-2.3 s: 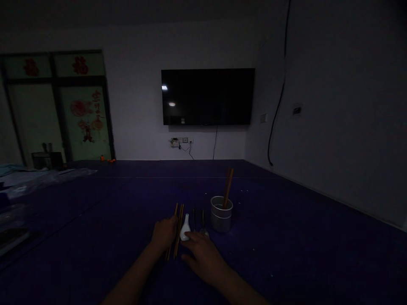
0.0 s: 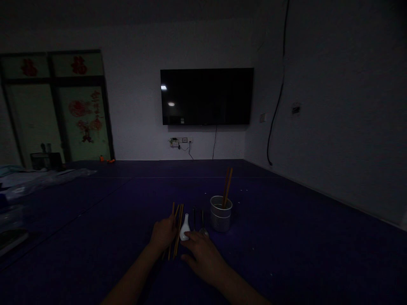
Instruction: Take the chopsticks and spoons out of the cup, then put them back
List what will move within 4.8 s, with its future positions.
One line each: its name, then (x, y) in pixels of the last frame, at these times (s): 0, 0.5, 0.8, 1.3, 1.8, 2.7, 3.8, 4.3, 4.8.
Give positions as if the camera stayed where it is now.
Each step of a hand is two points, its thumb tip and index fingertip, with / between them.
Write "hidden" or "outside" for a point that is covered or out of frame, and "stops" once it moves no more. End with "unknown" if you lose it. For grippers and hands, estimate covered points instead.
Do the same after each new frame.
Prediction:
pair of wooden chopsticks: (170, 230) (170, 230) (170, 230) (171, 230) (171, 230) (171, 230) (173, 206) (189, 212) (208, 222)
left hand: (174, 227)/(176, 223) (173, 227)/(175, 224) (173, 227)/(175, 224) (174, 227)/(175, 227) (173, 227)/(175, 227) (174, 228)/(175, 227) (173, 213)/(177, 211) (186, 225)/(191, 224) (200, 238)/(203, 237)
right hand: (183, 258)/(178, 246) (184, 259)/(178, 247) (184, 259)/(178, 247) (183, 260)/(178, 246) (183, 260)/(178, 247) (183, 260)/(178, 248) (184, 260)/(177, 247) (193, 231)/(188, 217) (199, 223)/(197, 226)

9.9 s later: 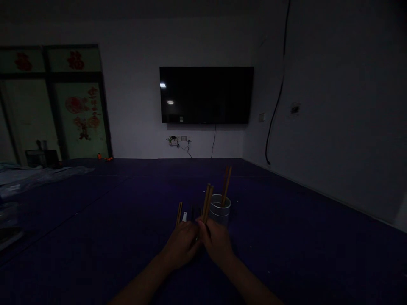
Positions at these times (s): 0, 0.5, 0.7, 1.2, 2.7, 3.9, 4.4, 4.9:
pair of wooden chopsticks: (205, 215) (217, 214) (218, 214) (239, 158) (227, 191) stops
left hand: (202, 240)/(202, 237) (202, 236)/(198, 240) (202, 236)/(198, 240) (191, 222)/(191, 226) (191, 224)/(192, 229) (191, 225)/(193, 230) (191, 225)/(192, 231) (181, 216)/(183, 220)
right hand: (200, 222)/(195, 224) (208, 217)/(202, 217) (210, 217)/(204, 217) (230, 160)/(226, 168) (225, 192)/(227, 197) (225, 195)/(229, 200) (224, 192)/(229, 201) (231, 171)/(237, 175)

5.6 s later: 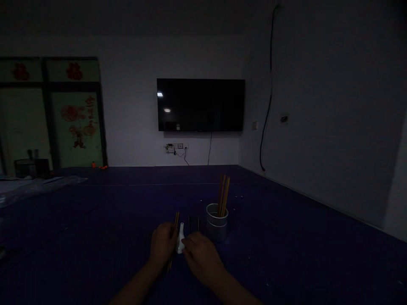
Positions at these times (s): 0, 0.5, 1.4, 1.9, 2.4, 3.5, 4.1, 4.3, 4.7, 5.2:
left hand: (175, 230)/(177, 231) (175, 233)/(176, 234) (175, 234)/(176, 234) (175, 235)/(177, 234) (173, 236)/(174, 235) (173, 235)/(174, 235) (170, 233)/(172, 230) (169, 234)/(173, 229) stops
right hand: (186, 250)/(181, 248) (185, 252)/(180, 247) (179, 267)/(174, 252) stops

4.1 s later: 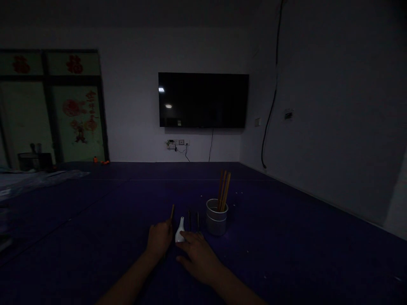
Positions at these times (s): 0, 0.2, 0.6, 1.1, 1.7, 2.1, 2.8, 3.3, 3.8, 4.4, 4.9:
pair of wooden chopsticks: (170, 230) (168, 230) (169, 230) (168, 231) (168, 231) (168, 230) (167, 230) (167, 231) (169, 226) (185, 215) (194, 223)
left hand: (170, 227)/(172, 224) (169, 227)/(173, 223) (170, 228)/(172, 230) (170, 230)/(173, 228) (169, 229)/(172, 228) (168, 230)/(172, 228) (168, 230)/(172, 228) (170, 230)/(173, 228) (169, 228)/(174, 226) (181, 229)/(188, 223) (191, 242)/(197, 237)
right hand: (178, 261)/(174, 247) (178, 261)/(174, 247) (178, 262)/(174, 247) (178, 262)/(174, 247) (178, 261)/(174, 247) (178, 262)/(174, 247) (178, 262)/(174, 248) (179, 261)/(174, 247) (179, 261)/(174, 248) (189, 233)/(182, 227) (191, 230)/(185, 226)

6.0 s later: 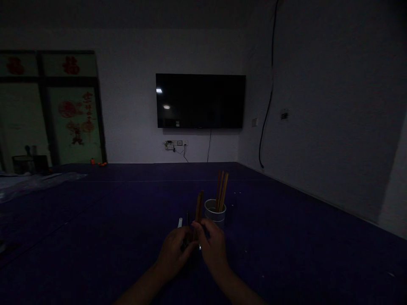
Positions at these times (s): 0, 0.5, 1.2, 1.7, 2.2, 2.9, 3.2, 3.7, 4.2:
pair of wooden chopsticks: (197, 221) (196, 221) (196, 221) (194, 220) (227, 201) (235, 196) (229, 195) stops
left hand: (194, 242)/(193, 237) (195, 242)/(195, 245) (196, 245)/(198, 244) (193, 242)/(197, 242) (190, 234)/(192, 225) (186, 228)/(187, 227) stops
right hand: (195, 223)/(195, 233) (194, 224)/(192, 233) (194, 227)/(193, 235) (192, 232)/(189, 233) (216, 210)/(213, 212) (229, 198)/(228, 204) (225, 198)/(224, 205) (223, 202)/(225, 205) (223, 204)/(224, 203)

